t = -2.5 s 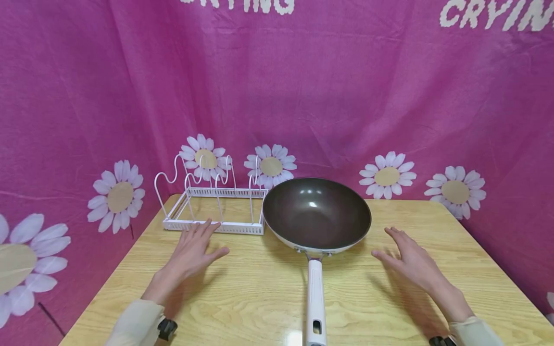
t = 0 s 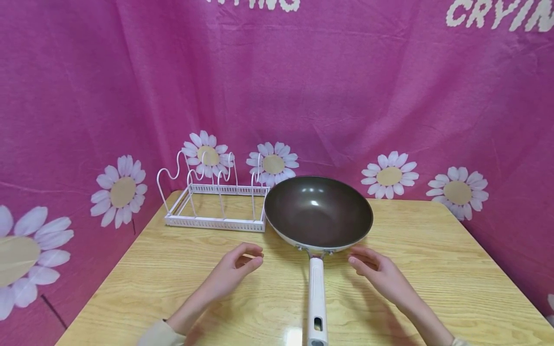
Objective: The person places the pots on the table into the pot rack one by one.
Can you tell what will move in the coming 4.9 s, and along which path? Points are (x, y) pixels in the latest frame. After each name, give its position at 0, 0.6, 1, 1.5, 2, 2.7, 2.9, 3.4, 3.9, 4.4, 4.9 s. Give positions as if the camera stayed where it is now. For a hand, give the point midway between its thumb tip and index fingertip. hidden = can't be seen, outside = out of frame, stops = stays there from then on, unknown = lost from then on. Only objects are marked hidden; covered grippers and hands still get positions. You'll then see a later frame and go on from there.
left hand: (267, 253) (280, 265) (284, 272) (289, 281) (301, 290) (328, 301) (329, 305) (325, 303) (325, 308) (317, 305) (315, 306)
right hand: (350, 250) (341, 253) (338, 256) (332, 262) (330, 262) (320, 263) (319, 266) (317, 269) stops

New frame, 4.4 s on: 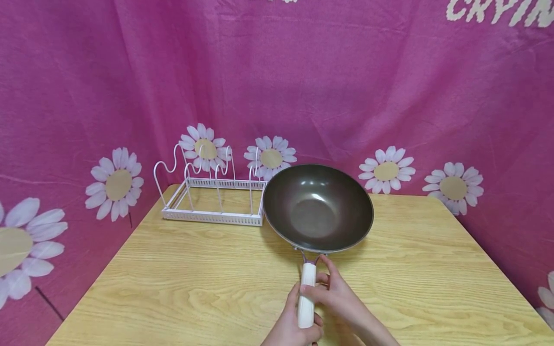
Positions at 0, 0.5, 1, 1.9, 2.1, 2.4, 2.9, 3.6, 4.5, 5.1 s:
white wok with dark interior: (318, 209) (319, 208) (318, 203) (311, 177) (308, 171) (302, 160) (290, 145) (269, 120) (234, 84) (220, 71)
left hand: (314, 298) (312, 299) (310, 295) (303, 282) (302, 279) (298, 273) (291, 263) (277, 249) (253, 235) (237, 228)
right hand: (313, 264) (313, 266) (311, 262) (304, 247) (302, 243) (297, 238) (288, 228) (273, 214) (251, 200) (237, 192)

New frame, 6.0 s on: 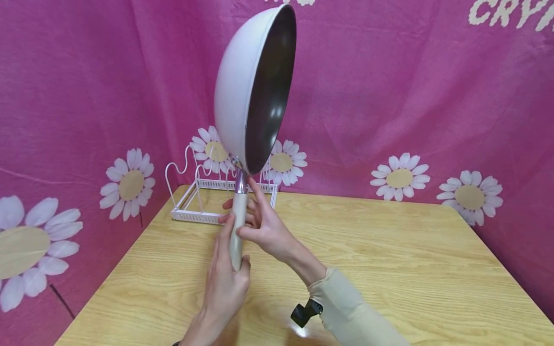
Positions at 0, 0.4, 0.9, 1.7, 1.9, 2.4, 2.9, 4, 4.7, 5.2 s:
white wok with dark interior: (255, 91) (247, 100) (241, 114) (244, 134) (243, 137) (247, 145) (252, 158) (249, 166) stops
left hand: (245, 234) (243, 237) (240, 242) (242, 248) (243, 250) (246, 251) (250, 255) (257, 255) stops
right hand: (246, 199) (241, 202) (239, 207) (239, 215) (240, 217) (243, 221) (247, 227) (252, 229) (254, 233) (256, 234)

